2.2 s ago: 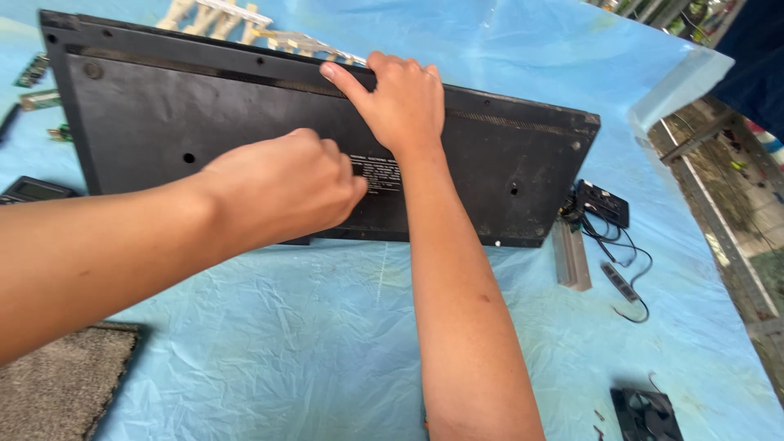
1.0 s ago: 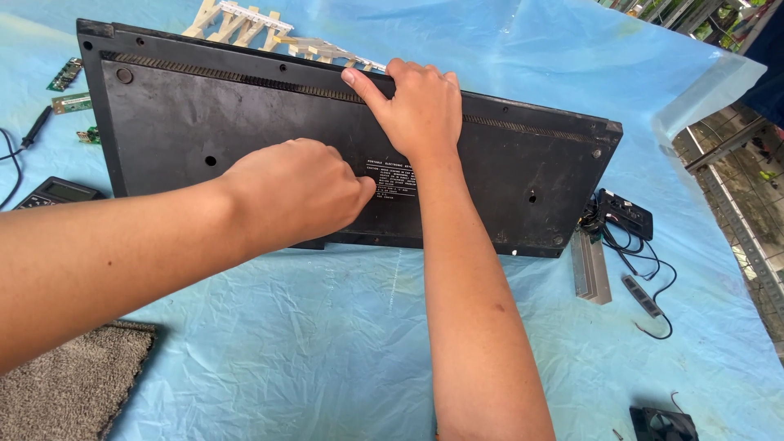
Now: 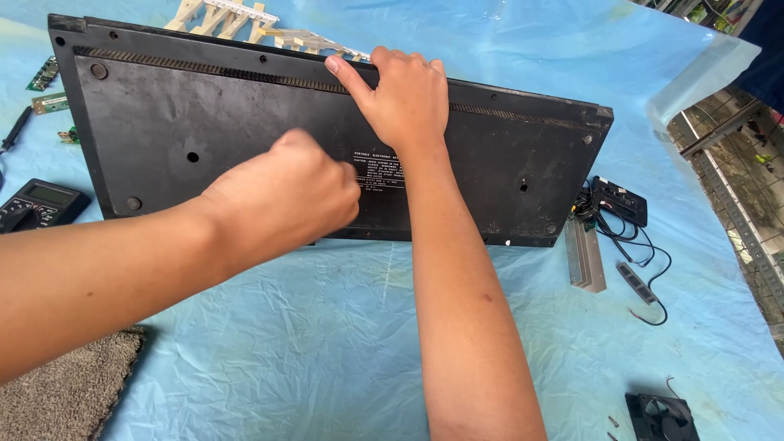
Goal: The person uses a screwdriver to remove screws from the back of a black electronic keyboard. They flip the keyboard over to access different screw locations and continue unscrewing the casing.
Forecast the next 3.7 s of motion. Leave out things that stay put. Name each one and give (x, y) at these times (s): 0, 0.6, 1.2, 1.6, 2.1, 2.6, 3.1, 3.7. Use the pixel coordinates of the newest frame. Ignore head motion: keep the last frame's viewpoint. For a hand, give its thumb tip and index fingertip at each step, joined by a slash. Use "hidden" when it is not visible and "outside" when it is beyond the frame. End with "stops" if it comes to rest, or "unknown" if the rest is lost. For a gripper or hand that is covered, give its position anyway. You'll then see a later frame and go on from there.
black electronic keyboard: (337, 137) (337, 139) (331, 135) (342, 142) (339, 126) (328, 134) (325, 135) (315, 142)
left hand: (292, 176)/(292, 218) (300, 174)/(301, 198) (296, 170)/(302, 190) (301, 186)/(307, 191) (332, 200)/(310, 177) (340, 188)/(270, 198) (285, 195)/(279, 215) (339, 239)/(285, 245)

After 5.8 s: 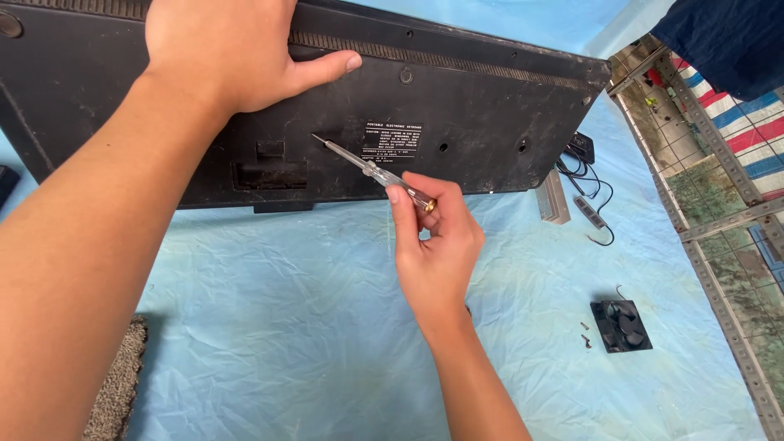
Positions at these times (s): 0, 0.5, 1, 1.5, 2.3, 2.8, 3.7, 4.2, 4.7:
black electronic keyboard: (321, 110) (325, 111) (324, 107) (317, 106) (324, 110) (327, 106) stops
clear-handled tester screwdriver: (377, 173) (361, 178) (341, 172) (321, 169) (314, 167) hidden hidden hidden (338, 163)
left hand: (355, 60)/(273, 26) (356, 57)/(277, 21) (355, 55)/outside (358, 55)/(272, 5) (360, 55)/(281, 5) unknown
right hand: (395, 192)/(405, 184) (385, 194)/(397, 190) (355, 183)/(371, 183) (350, 181)/(370, 183) (342, 188)/(341, 163) (311, 176)/(354, 148) (366, 174)/(355, 174) (375, 189)/(341, 147) (334, 195)/(344, 150)

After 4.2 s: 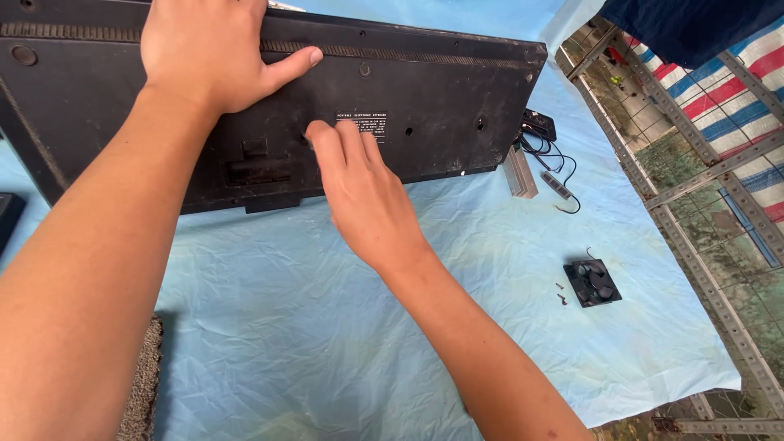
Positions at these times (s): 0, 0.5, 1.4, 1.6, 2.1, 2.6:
black electronic keyboard: (306, 105) (305, 105) (304, 109) (298, 109) (295, 109) (307, 162)
clear-handled tester screwdriver: hidden (314, 146) (197, 254) (197, 254) (197, 254) (479, 325)
left hand: (317, 51)/(249, 19) (315, 52)/(249, 17) (313, 53)/(240, 30) (313, 50)/(246, 19) (310, 50)/(247, 21) (328, 140)/(260, 46)
right hand: (350, 173)/(317, 139) (316, 180)/(320, 142) (301, 174)/(322, 152) (272, 229)/(279, 214) (223, 273)/(204, 280) (495, 272)/(472, 277)

